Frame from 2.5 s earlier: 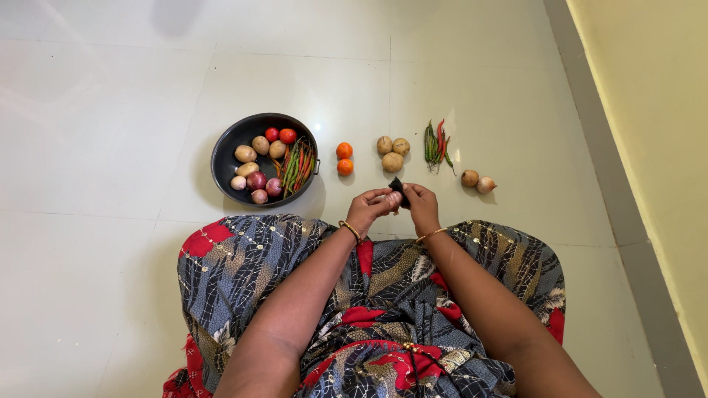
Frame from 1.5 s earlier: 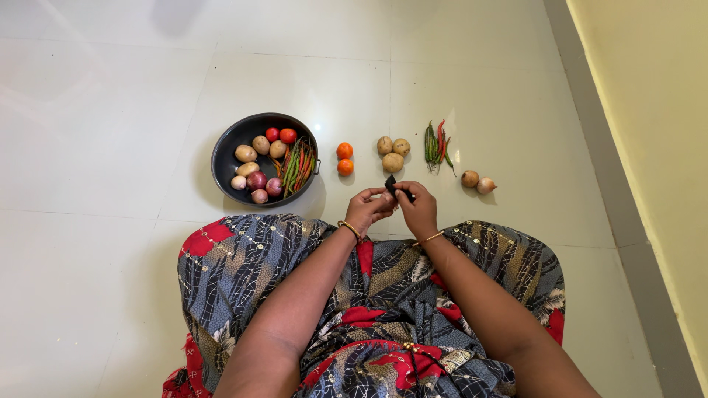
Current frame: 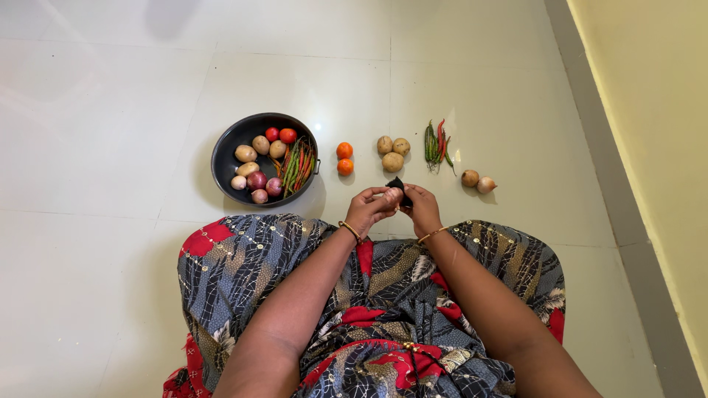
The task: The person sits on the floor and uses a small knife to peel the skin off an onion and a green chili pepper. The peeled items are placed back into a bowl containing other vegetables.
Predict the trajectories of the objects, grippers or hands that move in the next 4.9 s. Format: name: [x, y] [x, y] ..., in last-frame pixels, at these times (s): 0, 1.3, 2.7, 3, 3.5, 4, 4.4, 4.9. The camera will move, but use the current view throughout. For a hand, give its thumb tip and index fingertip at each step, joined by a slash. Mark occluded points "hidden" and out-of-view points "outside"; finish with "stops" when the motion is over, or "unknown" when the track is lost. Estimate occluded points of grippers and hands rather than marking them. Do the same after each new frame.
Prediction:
small black scraper pad: [398, 187] [398, 188] [398, 190] [388, 188] [389, 187] [398, 200] [384, 191] [394, 210]
right hand: [408, 188]/[400, 188] [408, 188]/[400, 189] [407, 190]/[399, 189] [395, 195]/[393, 188] [400, 187]/[393, 186] [403, 193]/[397, 191] [393, 197]/[390, 192] [394, 198]/[388, 197]

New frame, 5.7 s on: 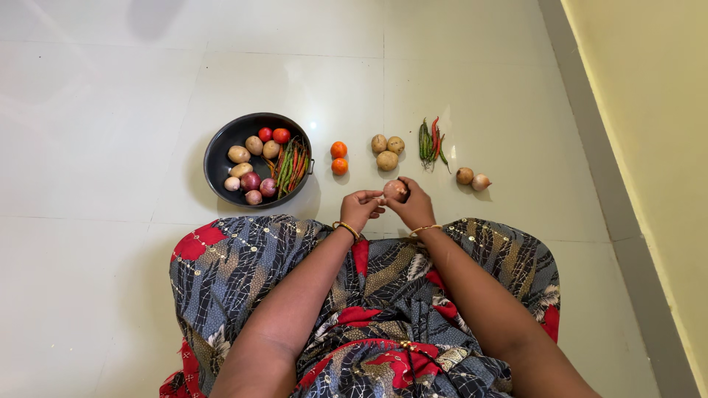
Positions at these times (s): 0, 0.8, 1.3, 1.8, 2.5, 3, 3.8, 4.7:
pale pinkish-brown onion: [395, 190] [495, 146] [486, 151] [480, 153] [466, 174] stops
dark red onion: [250, 181] [250, 181] [250, 181] [250, 181] [250, 181] [250, 181] hidden [294, 167]
small black scraper pad: [405, 190] hidden hidden [492, 156] [411, 187] [389, 211] [384, 218] [385, 216]
left hand: [379, 199]/[381, 194] [392, 209]/[394, 208] [397, 211]/[398, 210] [397, 210]/[398, 209] [350, 170]/[349, 165] [240, 167]/[239, 161] [257, 195]/[249, 179] [306, 172]/[290, 162]
right hand: [383, 200]/[401, 179] [484, 154]/[502, 151] [481, 159]/[492, 157] [484, 161]/[490, 156] [417, 185]/[411, 177] [394, 213]/[394, 204] [390, 219]/[389, 210] [390, 215]/[388, 207]

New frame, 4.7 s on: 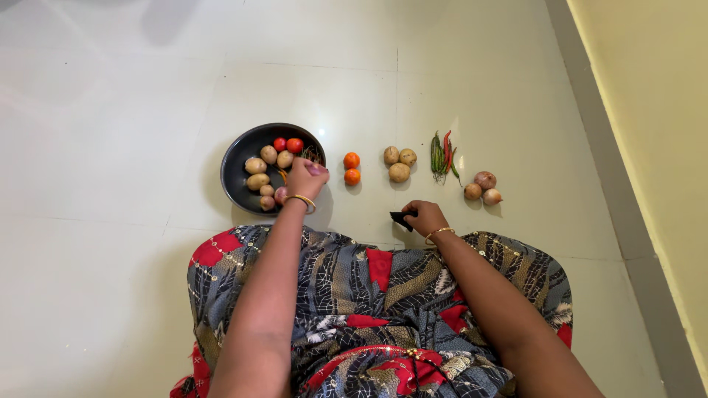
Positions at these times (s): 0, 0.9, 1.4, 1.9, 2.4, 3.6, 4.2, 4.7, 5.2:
dark red onion: [313, 169] [389, 214] [380, 208] [379, 207] [390, 207] [390, 204] [379, 199] [385, 204] [390, 201]
small black scraper pad: [402, 219] [393, 200] [385, 194] [384, 195] [389, 194] [393, 194] [391, 202] [392, 195] [398, 192]
left hand: [328, 174]/[312, 165] [395, 214]/[390, 206] [376, 202]/[379, 197] [380, 201]/[382, 194] [390, 207]/[392, 197] [391, 205]/[388, 193] [382, 200]/[373, 191] [391, 207]/[383, 194] [392, 205]/[384, 193]
right hand: [407, 218]/[405, 210] [397, 203]/[396, 195] [394, 205]/[394, 193] [394, 204]/[393, 195] [401, 196]/[396, 192] [403, 196]/[398, 192] [395, 206]/[395, 198] [401, 199]/[399, 193] [406, 196]/[400, 193]

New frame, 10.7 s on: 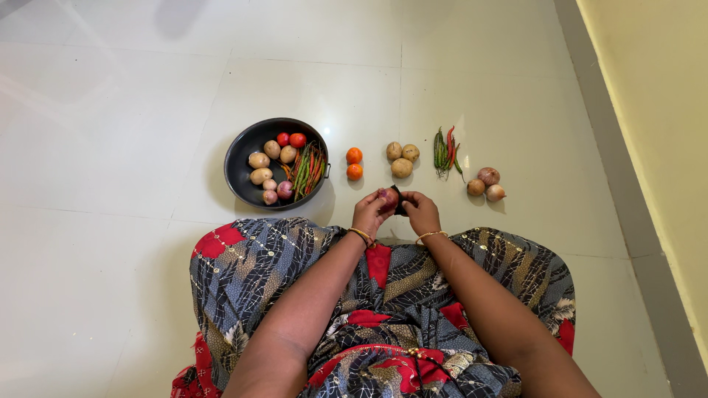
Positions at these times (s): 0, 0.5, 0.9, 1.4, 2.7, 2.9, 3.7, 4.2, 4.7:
left hand: [383, 197]/[385, 189] [388, 202]/[388, 192] [395, 208]/[399, 198] [391, 202]/[388, 191] [389, 202]/[380, 190] [394, 204]/[385, 193] [390, 201]/[381, 193] [394, 206]/[387, 195] [398, 207]/[391, 195]

